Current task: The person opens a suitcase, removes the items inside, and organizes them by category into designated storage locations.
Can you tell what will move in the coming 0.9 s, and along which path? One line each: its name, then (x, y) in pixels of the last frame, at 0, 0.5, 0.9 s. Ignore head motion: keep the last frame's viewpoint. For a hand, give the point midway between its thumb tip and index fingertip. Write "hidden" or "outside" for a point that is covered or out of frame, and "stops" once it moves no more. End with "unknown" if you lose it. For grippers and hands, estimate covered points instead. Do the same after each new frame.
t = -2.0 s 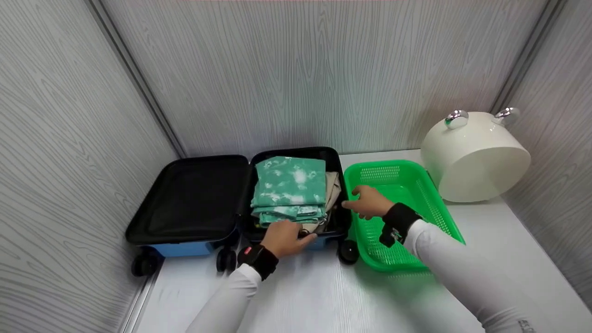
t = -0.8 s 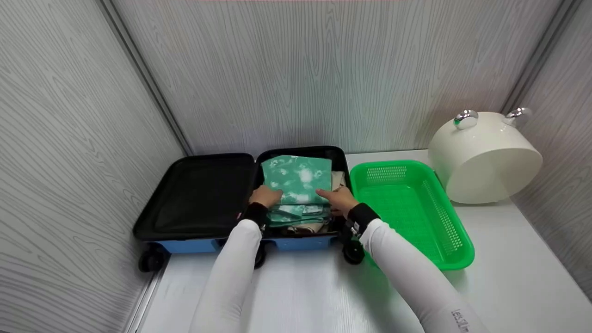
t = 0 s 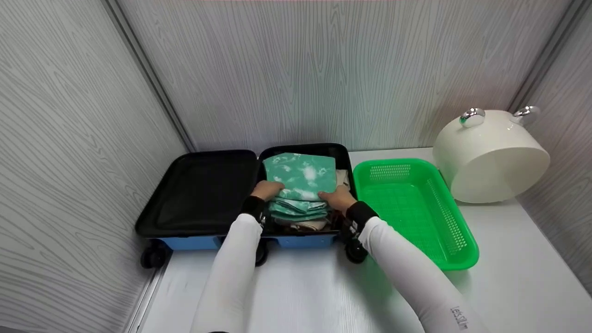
left hand: (278, 185) (272, 167) (281, 162)

